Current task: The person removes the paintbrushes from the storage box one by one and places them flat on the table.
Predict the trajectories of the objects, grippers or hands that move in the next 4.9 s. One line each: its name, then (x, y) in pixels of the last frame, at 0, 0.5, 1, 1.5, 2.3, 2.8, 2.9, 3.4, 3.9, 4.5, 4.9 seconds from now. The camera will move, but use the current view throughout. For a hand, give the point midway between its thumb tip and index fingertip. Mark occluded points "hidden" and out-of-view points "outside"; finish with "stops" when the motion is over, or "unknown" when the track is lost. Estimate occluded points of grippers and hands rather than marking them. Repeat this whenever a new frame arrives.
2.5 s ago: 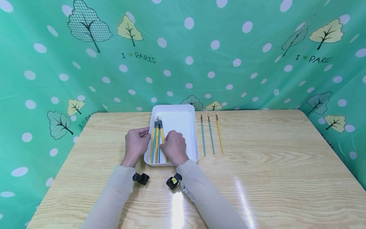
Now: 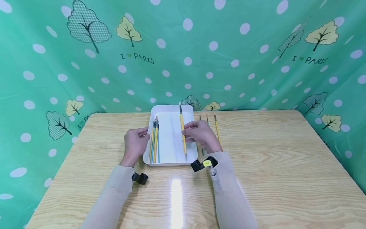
thick yellow paintbrush with pale bristles: (183, 130) (187, 129) (194, 127) (200, 127) (213, 128) (219, 128) (220, 128) (224, 129) (226, 131) stops
right hand: (180, 130) (185, 129) (192, 127) (199, 127) (212, 127) (219, 128) (221, 129) (225, 131) (227, 133) (226, 136) (227, 136)

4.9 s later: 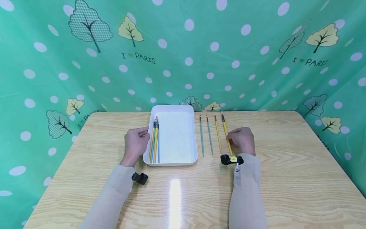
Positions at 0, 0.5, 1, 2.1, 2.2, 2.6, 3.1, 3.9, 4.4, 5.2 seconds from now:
right hand: (227, 137) (227, 133) (218, 129) (194, 128) (192, 128) (185, 129) (177, 131) (161, 138) (155, 143) (153, 148)

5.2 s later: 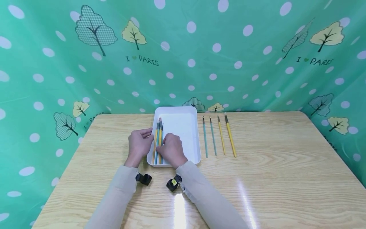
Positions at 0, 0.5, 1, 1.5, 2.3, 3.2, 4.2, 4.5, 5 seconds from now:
thick yellow paintbrush with reddish bristles: (160, 140) (163, 140) (164, 140) (167, 137) (173, 133) (184, 129) (194, 126) (198, 126) (203, 125)
right hand: (157, 149) (159, 150) (162, 148) (164, 144) (171, 138) (182, 131) (193, 129) (196, 128) (202, 126)

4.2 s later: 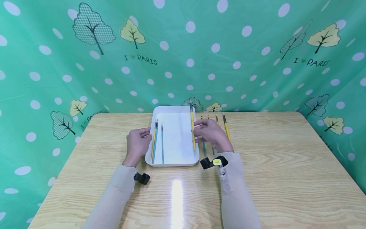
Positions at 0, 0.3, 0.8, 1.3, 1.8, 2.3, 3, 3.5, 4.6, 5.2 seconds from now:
thick yellow paintbrush with reddish bristles: (193, 126) (197, 125) (202, 125) (210, 124) (218, 124) (226, 125) (232, 129) (236, 131) (237, 134) (238, 134)
right hand: (191, 129) (195, 127) (200, 126) (208, 126) (217, 126) (225, 127) (232, 131) (236, 133) (238, 139) (239, 140)

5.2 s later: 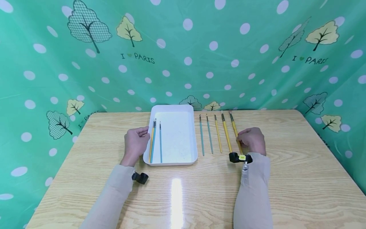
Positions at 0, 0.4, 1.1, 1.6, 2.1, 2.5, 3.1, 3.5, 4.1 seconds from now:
right hand: (237, 138) (238, 137) (228, 127) (215, 125) (204, 125) (193, 126) (182, 130) (175, 133) (165, 137)

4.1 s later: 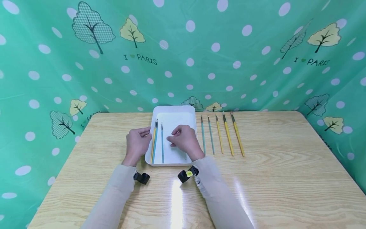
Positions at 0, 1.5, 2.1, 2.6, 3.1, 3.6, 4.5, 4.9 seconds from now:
thin teal paintbrush: (162, 143) (166, 143) (167, 141) (169, 141) (171, 139) (174, 137) (181, 135) (186, 134)
right hand: (167, 138) (162, 149) (164, 148) (165, 145) (168, 142) (171, 140) (178, 136) (183, 133)

